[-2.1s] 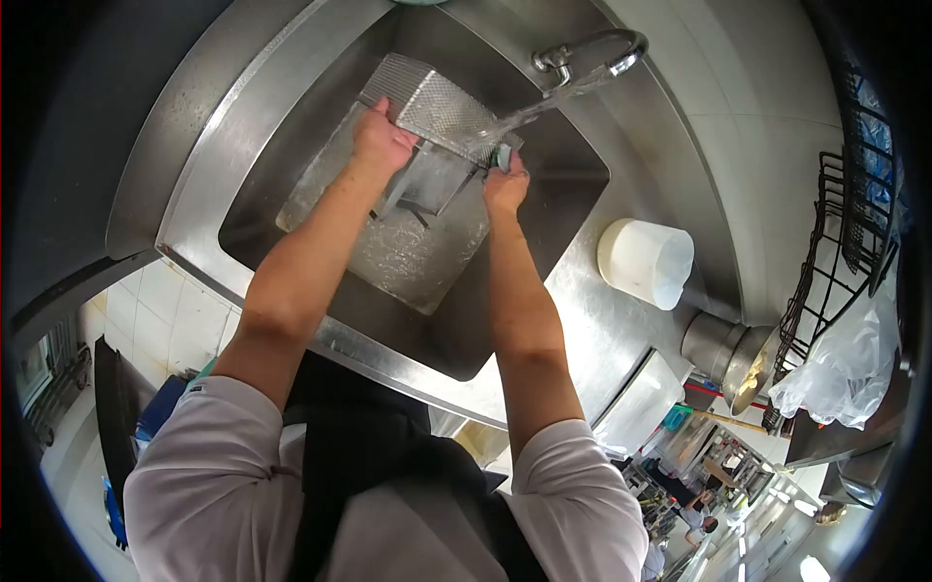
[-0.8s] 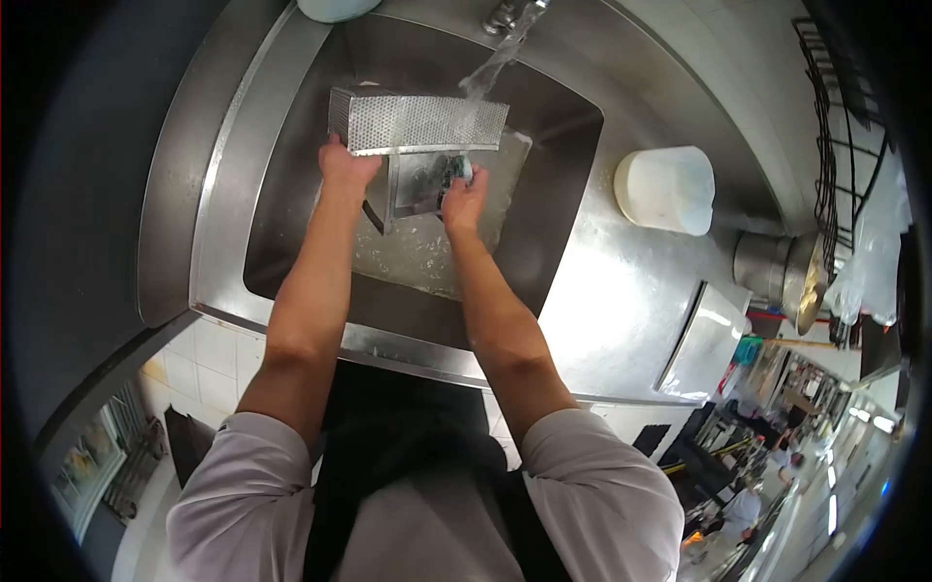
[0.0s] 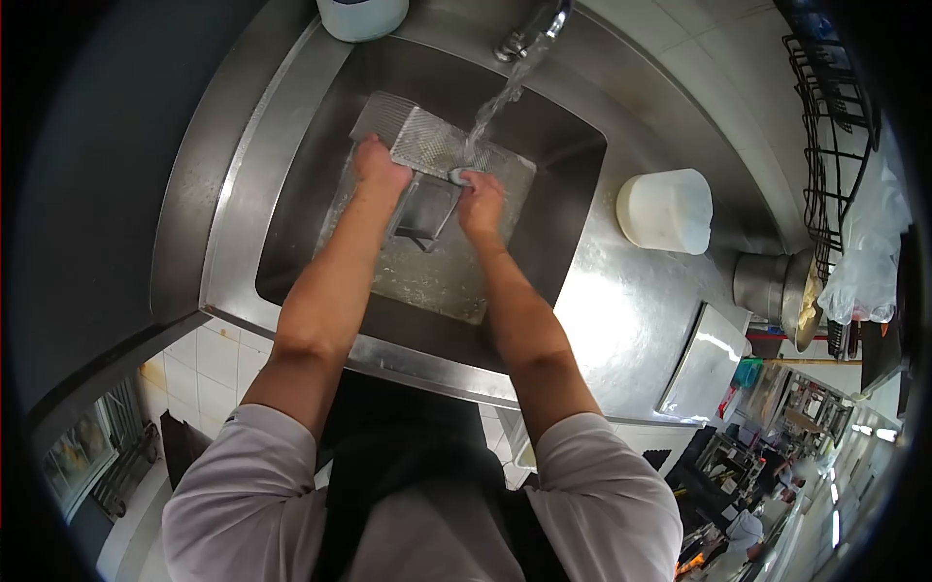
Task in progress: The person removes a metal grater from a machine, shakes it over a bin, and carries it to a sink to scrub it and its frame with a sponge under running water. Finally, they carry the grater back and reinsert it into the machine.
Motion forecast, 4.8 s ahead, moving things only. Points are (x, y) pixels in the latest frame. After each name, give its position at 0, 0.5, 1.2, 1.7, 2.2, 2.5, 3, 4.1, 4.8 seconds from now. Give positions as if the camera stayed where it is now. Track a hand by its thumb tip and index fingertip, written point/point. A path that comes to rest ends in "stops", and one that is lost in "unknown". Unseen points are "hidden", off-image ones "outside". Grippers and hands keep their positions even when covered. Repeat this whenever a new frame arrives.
perforated metal grater with frame: (428, 154) (434, 162) (481, 183) (462, 160) (412, 205) (407, 223) (448, 231) (435, 221) (446, 233)
green scouring sponge: (462, 178) (508, 179) (492, 256) (523, 211) (460, 104) (458, 131) (431, 137) (534, 173) (455, 169)
left hand: (371, 132)/(391, 123) (376, 135)/(397, 132) (496, 125)/(500, 127) (417, 101)/(416, 114) (380, 184)/(365, 206) (432, 230)/(396, 222) (463, 250)/(425, 228) (345, 159)/(348, 185) (374, 181)/(351, 200)
right hand: (469, 191)/(462, 177) (501, 188)/(506, 178) (505, 219)/(484, 218) (522, 203)/(519, 201) (459, 121)/(462, 97) (457, 119)/(445, 104) (446, 150)/(438, 135) (536, 169)/(538, 156) (464, 173)/(450, 163)

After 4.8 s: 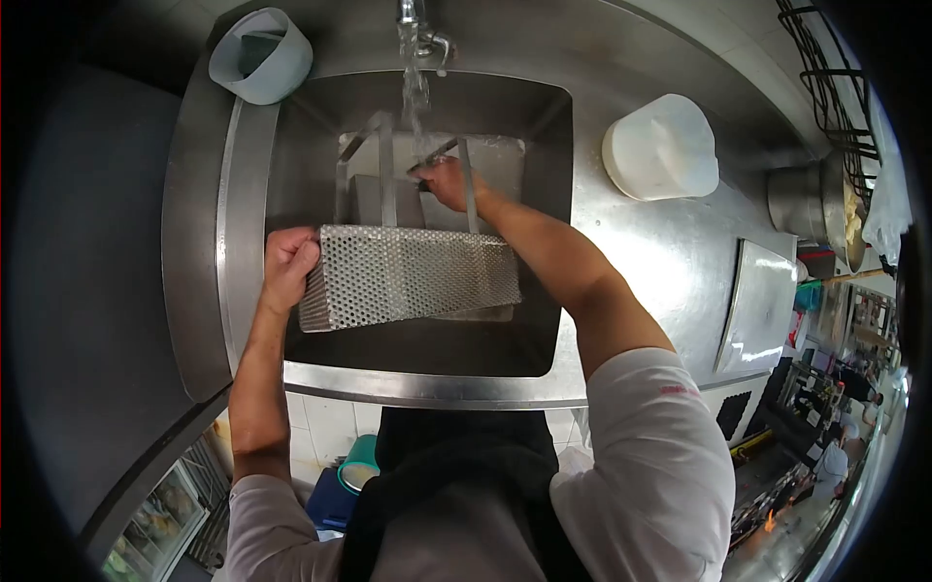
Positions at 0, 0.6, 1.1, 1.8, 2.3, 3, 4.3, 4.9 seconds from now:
perforated metal grater with frame: (408, 262) (391, 257) (392, 271) (394, 194) (442, 171) (421, 199) (427, 200) (408, 191)
green scouring sponge: (424, 180) (436, 115) (430, 130) (429, 152) (439, 195) (402, 167) (483, 174) (371, 98)
left hand: (316, 242)/(310, 261) (393, 241)/(353, 239) (422, 288)/(381, 261) (380, 246)/(365, 230) (409, 146)/(418, 149) (364, 179)/(359, 202) (414, 141)/(411, 153) (375, 153)/(385, 163)
right hand: (433, 182)/(417, 176) (436, 125)/(428, 107) (415, 138)/(424, 129) (404, 150)/(405, 156) (438, 206)/(439, 175) (413, 165)/(410, 155) (487, 172)/(483, 156) (384, 73)/(378, 67)

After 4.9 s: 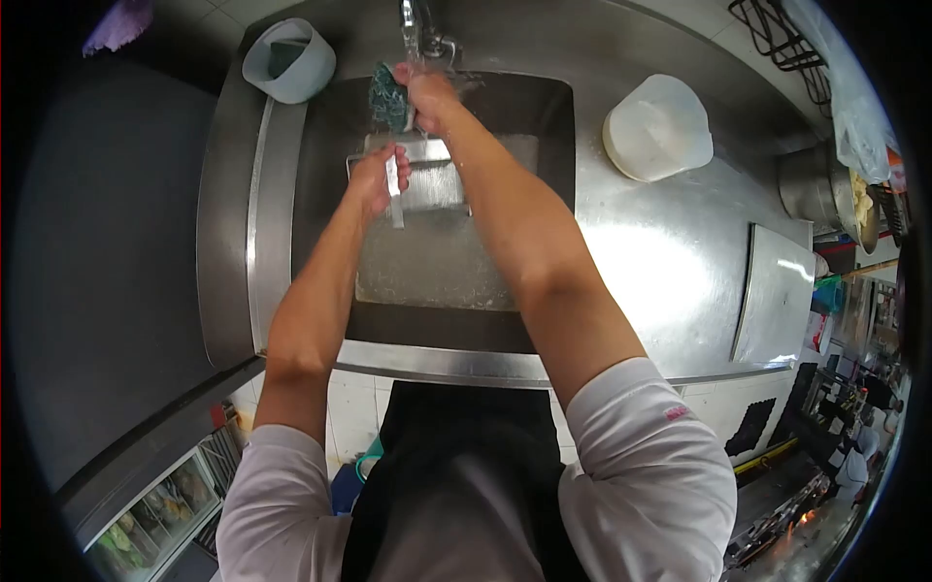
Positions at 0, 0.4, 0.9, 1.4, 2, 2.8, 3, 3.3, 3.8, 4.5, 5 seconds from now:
perforated metal grater with frame: (422, 178) (417, 207) (429, 215) (407, 232) (452, 220) (447, 143) (431, 140) (412, 147) (426, 175) (471, 214) (425, 207)
green scouring sponge: (389, 97) (399, 108) (611, 92) (661, 127) stops
left hand: (392, 144)/(401, 152) (387, 168)/(394, 175) (392, 168)/(406, 174) (383, 185)/(384, 216) (398, 306)/(382, 315) (355, 124)/(379, 107) (348, 126)/(368, 109) (364, 116)/(382, 111) (340, 157)/(356, 150) (389, 203)/(408, 204) (349, 204)/(364, 199)
right hand: (396, 73)/(392, 69) (397, 103)/(401, 95) (621, 64)/(632, 57) (562, 215)/(572, 210) (460, 283)/(457, 291) (455, 220)/(465, 216) (468, 203)/(480, 197) (414, 73)/(410, 72) (512, 192)/(518, 215) (536, 207)/(572, 222) (490, 212)/(542, 203)

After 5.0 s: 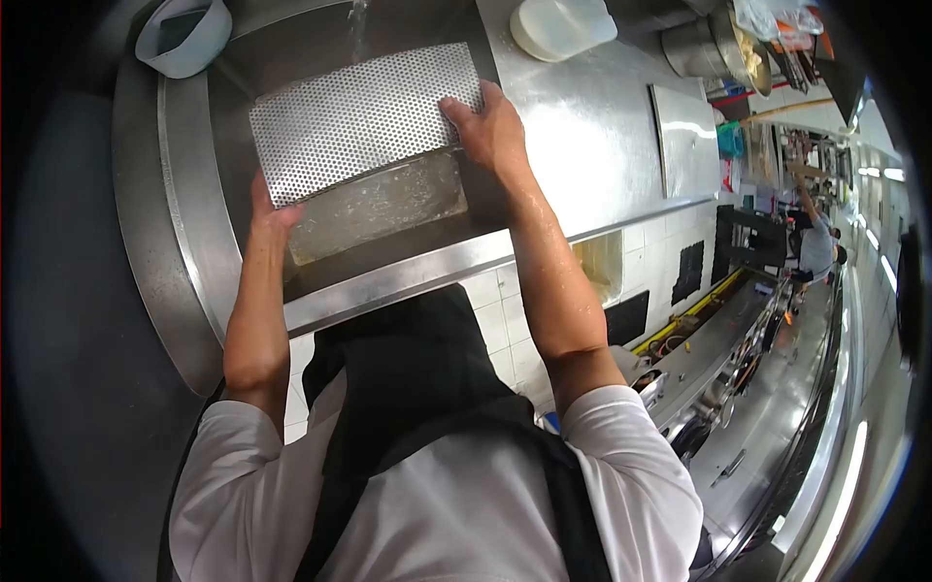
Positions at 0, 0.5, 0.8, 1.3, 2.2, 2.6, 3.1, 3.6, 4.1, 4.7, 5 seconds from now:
perforated metal grater with frame: (367, 124) (450, 133) (608, 151) (690, 94) (695, 110) (683, 119) (710, 263) (603, 347) (553, 331) (531, 311) (529, 300)
left hand: (273, 158)/(288, 147) (315, 126)/(338, 111) (489, 98)/(511, 98) (637, 65)/(649, 66) (648, 154)/(631, 153) (779, 175)/(777, 161) unknown
right hand: (450, 101)/(488, 87) (565, 153)/(576, 142) (689, 194)/(696, 179) (680, 210)/(685, 207) (693, 168)/(659, 144) (697, 183)/(679, 153) (712, 337)/(713, 308) (625, 408)/(611, 384) (580, 371)/(559, 358) (557, 337)/(533, 335) (556, 319)/(531, 317)

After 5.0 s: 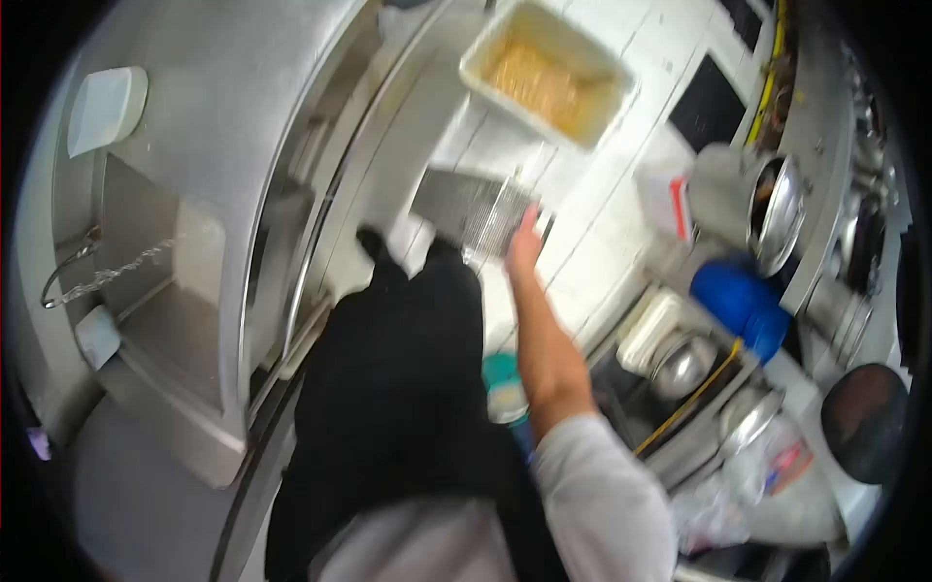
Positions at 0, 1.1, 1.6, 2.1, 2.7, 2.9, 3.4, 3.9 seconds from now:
perforated metal grater with frame: (475, 211) (403, 169) (387, 167) (372, 165) (385, 184) (374, 182) hidden hidden
left hand: (192, 211)/(211, 164) (116, 209)/(134, 151) unknown
right hand: (533, 205)/(508, 222) (430, 146)/(420, 160) unknown

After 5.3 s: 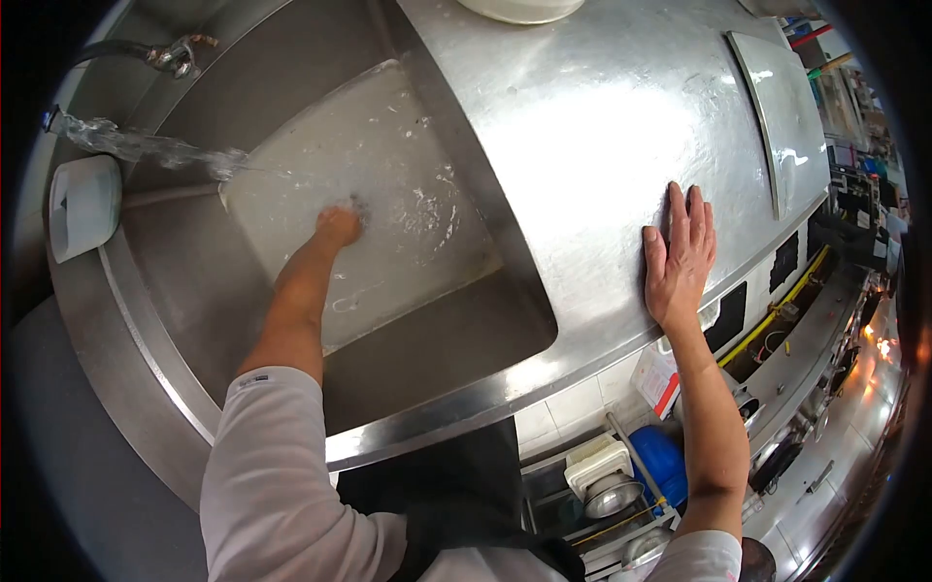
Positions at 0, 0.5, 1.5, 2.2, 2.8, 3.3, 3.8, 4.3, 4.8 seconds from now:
left hand: (356, 218)/(351, 214) (364, 221)/(355, 219) (405, 273)/(412, 256) (357, 222)/(353, 217) (383, 105)/(361, 94) (319, 118)/(317, 131) (332, 223)/(331, 218) (354, 194)/(358, 196) (258, 114)/(275, 108)

